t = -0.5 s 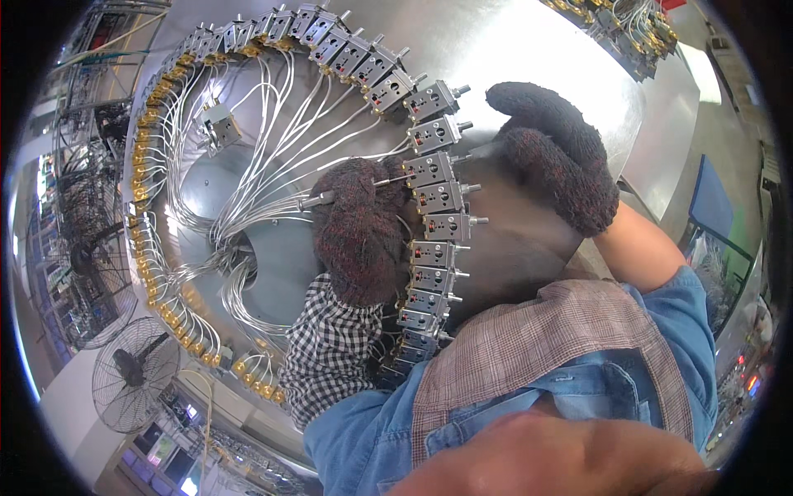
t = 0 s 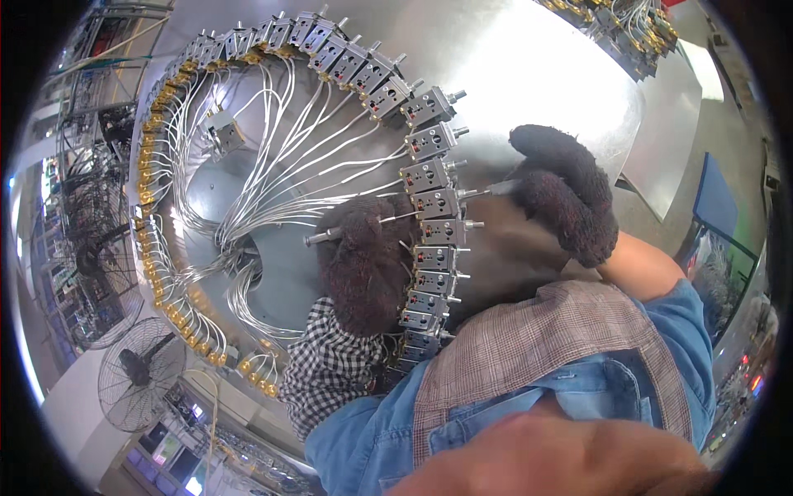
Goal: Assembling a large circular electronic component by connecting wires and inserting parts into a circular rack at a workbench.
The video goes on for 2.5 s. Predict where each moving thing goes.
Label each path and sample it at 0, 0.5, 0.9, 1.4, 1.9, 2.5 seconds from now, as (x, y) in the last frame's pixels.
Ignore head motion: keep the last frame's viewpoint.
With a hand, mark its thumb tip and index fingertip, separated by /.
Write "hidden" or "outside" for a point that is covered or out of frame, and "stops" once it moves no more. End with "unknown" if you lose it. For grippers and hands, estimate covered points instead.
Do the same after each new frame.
thin metal screwdriver: (335, 233) (338, 225) (340, 223) stops
left hand: (361, 214)/(383, 205) (369, 206)/(391, 211) (365, 207)/(383, 208) (415, 212)/(400, 198) (403, 217)/(399, 197) (377, 204)/(395, 205)
right hand: (530, 176)/(521, 134) (516, 197)/(509, 157) (517, 194)/(510, 158) (518, 182)/(504, 156) (519, 181)/(508, 141) (518, 188)/(505, 152)

